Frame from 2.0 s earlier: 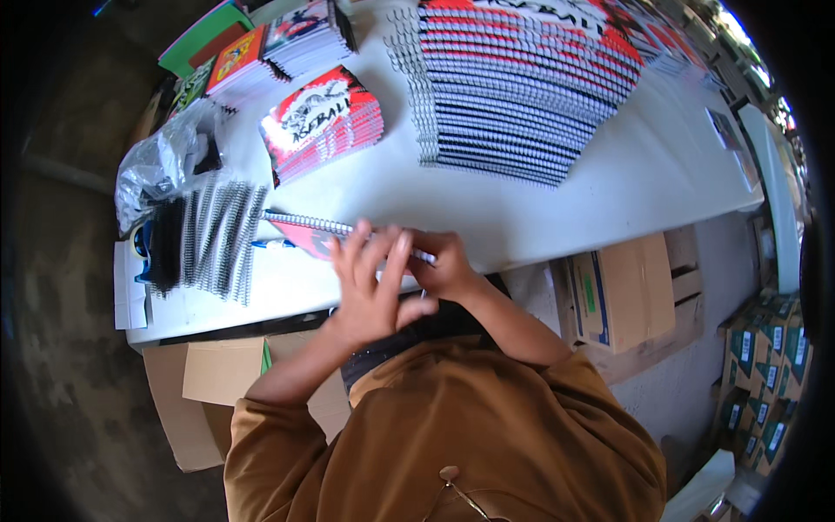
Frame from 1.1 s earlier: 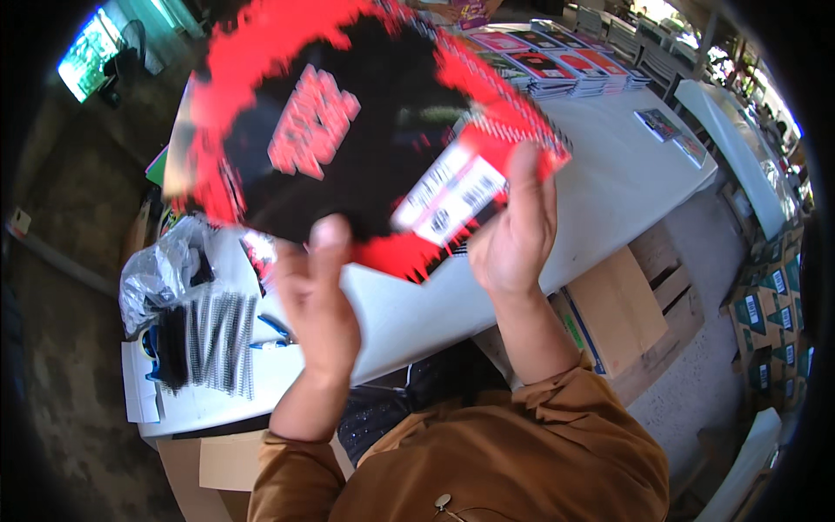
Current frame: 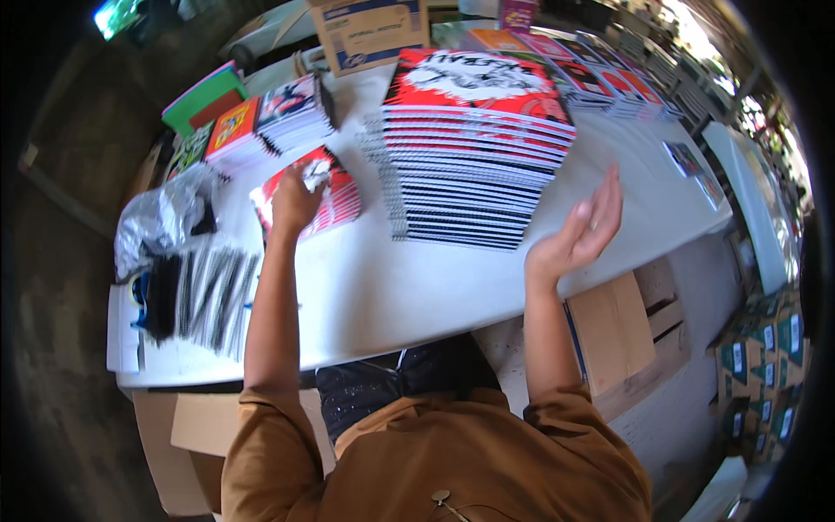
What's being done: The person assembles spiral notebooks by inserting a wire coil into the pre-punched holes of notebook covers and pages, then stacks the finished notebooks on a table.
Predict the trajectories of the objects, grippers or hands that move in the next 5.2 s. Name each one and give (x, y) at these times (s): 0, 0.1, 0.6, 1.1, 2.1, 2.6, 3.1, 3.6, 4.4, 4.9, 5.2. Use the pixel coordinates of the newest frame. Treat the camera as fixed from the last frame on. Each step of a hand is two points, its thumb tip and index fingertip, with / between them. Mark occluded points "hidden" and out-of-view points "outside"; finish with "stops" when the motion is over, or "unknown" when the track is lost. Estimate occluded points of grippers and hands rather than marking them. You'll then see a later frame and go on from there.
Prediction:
red baseball notebook: (303, 185) (300, 187) (337, 286) (367, 291) (371, 283) (372, 283) (374, 289) (371, 292) (361, 305) (348, 326) (350, 326)
black wire coil: hidden hidden hidden (241, 312) (271, 305) (257, 300) (250, 296) (248, 299) (245, 288) (256, 305) (269, 305)
left hand: (320, 176)/(304, 164) (318, 218)/(307, 200) (295, 331)/(300, 314) (261, 295)/(260, 287) (280, 299)/(280, 265) (284, 276)/(287, 284) (280, 274)/(277, 274) (290, 286)/(286, 264) (330, 306)/(271, 255) (310, 344)/(246, 311) (348, 362)/(288, 305)
right hand: (577, 195)/(605, 174) (510, 237)/(539, 204) (387, 298)/(398, 258) (403, 286)/(399, 272) (407, 285)/(400, 263) (409, 281)/(400, 264) (411, 286)/(400, 271) (410, 291)/(399, 276) (402, 307)/(383, 292) (391, 327)/(373, 312) (391, 331)/(376, 315)

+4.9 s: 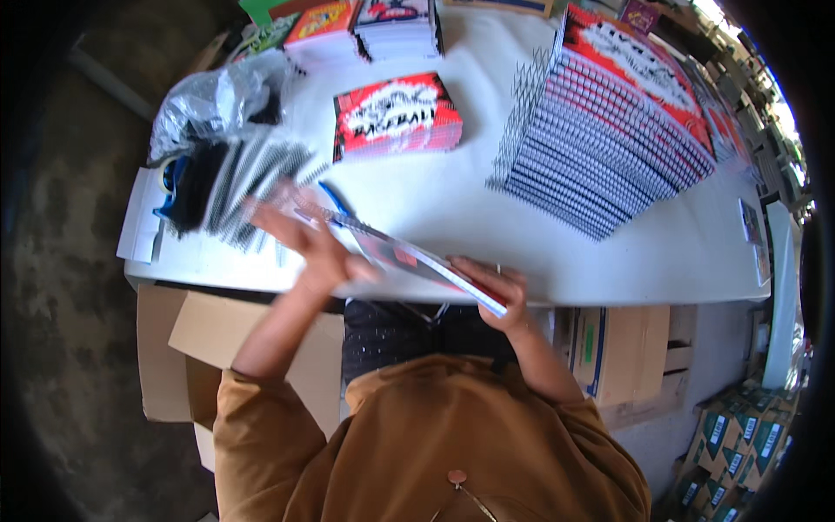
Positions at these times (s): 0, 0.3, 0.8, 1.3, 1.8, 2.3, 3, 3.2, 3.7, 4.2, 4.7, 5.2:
red baseball notebook: (417, 264) (421, 264) (422, 259) (407, 272) (405, 246) (401, 255) (410, 238) (412, 235) (410, 249) (413, 254) (697, 42) (643, 75)
black wire coil: (320, 213) (340, 217) (363, 218) (359, 237) (384, 232) (396, 240) (392, 200) (405, 196) (409, 237) (404, 227) (695, 86) (632, 103)
left hand: (369, 272)/(307, 217) (410, 304)/(367, 224) (431, 327)/(420, 257) (445, 321)/(414, 239) (451, 332)/(458, 308) (487, 266)/(465, 173) (490, 197)/(448, 208) (495, 220)/(463, 199) (463, 296)/(449, 220) (470, 256)/(472, 242) (588, 24)/outside (539, 22)/(536, 50)
right hand: (468, 279)/(458, 258) (467, 283)/(462, 262) (460, 289)/(456, 268) (447, 292)/(438, 264) (439, 284)/(437, 256) (436, 279)/(425, 263) (464, 236)/(445, 234) (457, 239)/(445, 235) (439, 263)/(433, 232) (449, 256)/(441, 243) (743, 168)/(746, 152) (710, 147)/(707, 128)

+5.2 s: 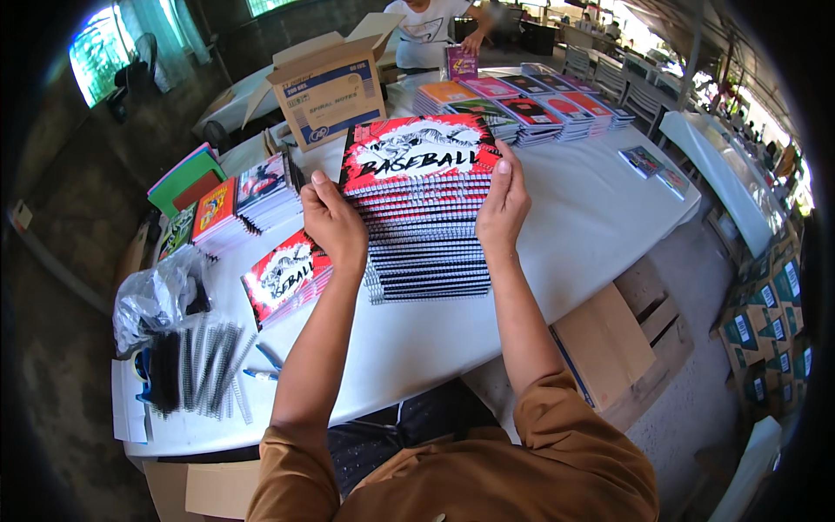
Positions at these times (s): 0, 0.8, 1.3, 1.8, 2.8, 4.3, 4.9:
red baseball notebook: (287, 271) (347, 364) (356, 350) (348, 358) (353, 355) (349, 368) (338, 388)
black wire coil: hidden hidden (237, 362) (220, 384) (262, 353) (259, 360) (265, 370)
left hand: (322, 170)/(337, 189) (330, 382)/(338, 368) (245, 367)/(234, 371) (211, 358)/(215, 359) (278, 344)/(277, 342) (297, 364)/(282, 334) (350, 421)/(294, 384)
right hand: (502, 159)/(500, 142) (377, 358)/(374, 325) (397, 345)/(392, 334) (391, 349)/(380, 334) (403, 342)/(388, 329) (395, 361)/(375, 351) (380, 381)/(366, 368)

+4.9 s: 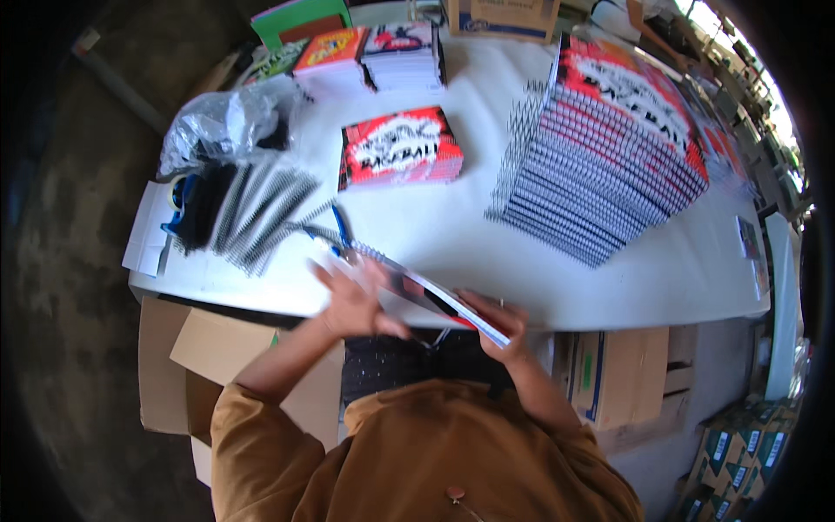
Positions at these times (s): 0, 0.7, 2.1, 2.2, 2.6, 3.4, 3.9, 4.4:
red baseball notebook: (428, 298) (426, 304) (399, 264) (396, 265) (416, 276) (645, 95) (635, 94) (635, 94)
red baseball notebook: (399, 144) (399, 144) (399, 144) (399, 144) (399, 144) (399, 144) (399, 144) (437, 276)
black wire coil: (342, 241) (362, 264) (409, 248) (412, 249) (415, 252) (657, 75) (646, 70) hidden
left hand: (408, 333)/(376, 271) (432, 321)/(387, 248) (485, 353)/(486, 284) (485, 321)/(487, 279) (491, 301)/(495, 283) (625, 92)/(613, 81) (484, 57)/(472, 54) (395, 287)/(408, 275)
right hand: (469, 307)/(464, 287) (460, 317)/(457, 294) (450, 298)/(452, 278) (455, 297)/(455, 284) (462, 289)/(461, 272) (707, 165)/(712, 157) (718, 202)/(716, 200) (457, 300)/(466, 251)

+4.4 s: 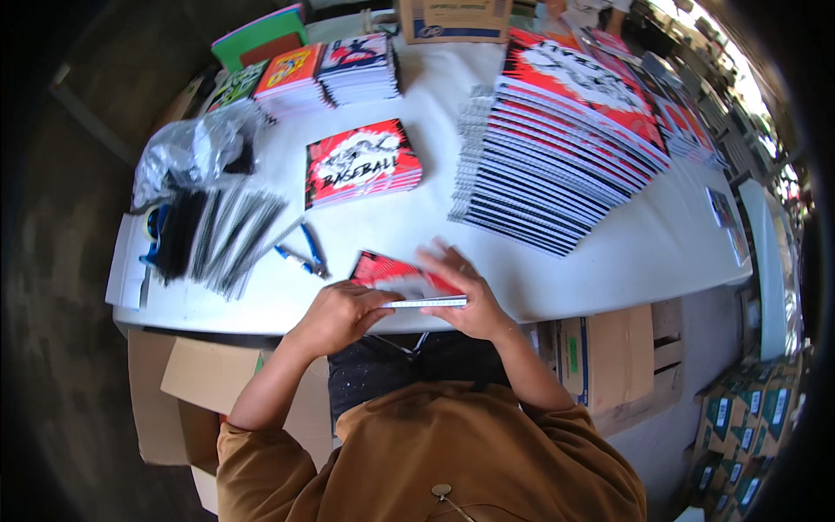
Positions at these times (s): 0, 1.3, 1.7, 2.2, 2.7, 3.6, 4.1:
red baseball notebook: (407, 282) (425, 262) (421, 264) (420, 272) (411, 278) (389, 304) (386, 300)
black wire coil: hidden (304, 245) (303, 250) (308, 242) (302, 250) (308, 268) (330, 273)
left hand: (366, 297)/(377, 284) (319, 229)/(325, 242) (329, 224)/(328, 254) (347, 251)/(343, 228) (338, 257)/(334, 235) (385, 340)/(351, 282) (393, 351)/(385, 311)
right hand: (427, 303)/(430, 255) (467, 267)/(465, 245) (467, 272)/(460, 255) (463, 279)/(455, 263) (459, 288)/(444, 269) (424, 319)/(415, 299) (422, 319)/(415, 297)

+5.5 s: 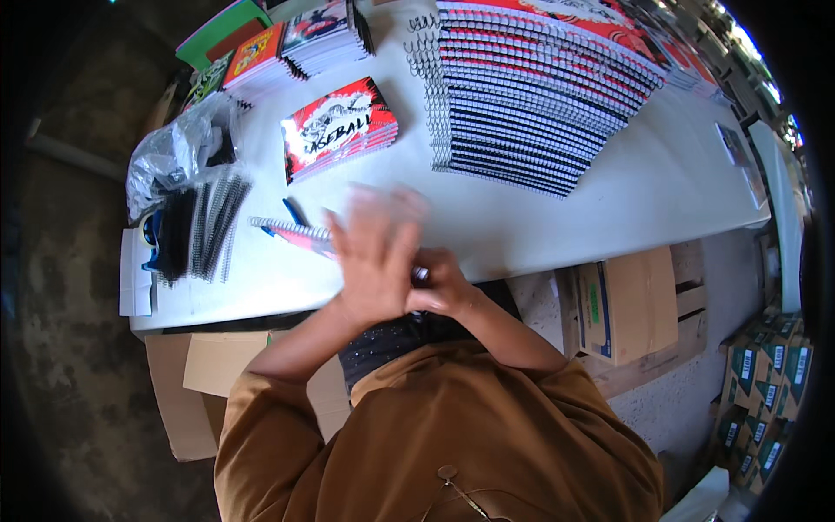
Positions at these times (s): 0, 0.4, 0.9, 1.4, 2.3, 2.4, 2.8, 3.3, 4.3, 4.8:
red baseball notebook: (342, 251) (362, 275) outside outside stops
red baseball notebook: (338, 124) (338, 124) (338, 124) (338, 124) (425, 216) (430, 225) (429, 224) (427, 226) (422, 232) (409, 241)
black wire coil: (329, 236) (342, 247) outside (538, 26) stops
black wire coil: hidden hidden hidden hidden hidden hidden (233, 229) (286, 231) (286, 239) (272, 230)
left hand: (430, 293)/(385, 214) (417, 265)/(419, 238) outside outside/(391, 1) (229, 215)/(216, 210) (244, 215)/(231, 215) (235, 202)/(225, 210) (299, 210)/(306, 234) (291, 204)/(300, 225) (316, 232)/(311, 212)
right hand: (396, 283)/(383, 258) (402, 263)/(394, 245) (684, 51)/(680, 20) (658, 65)/(657, 38) (462, 209)/(460, 198) (468, 215)/(468, 204) (456, 227)/(448, 203) (454, 229)/(447, 208) (455, 238)/(442, 225) (448, 242)/(430, 225)

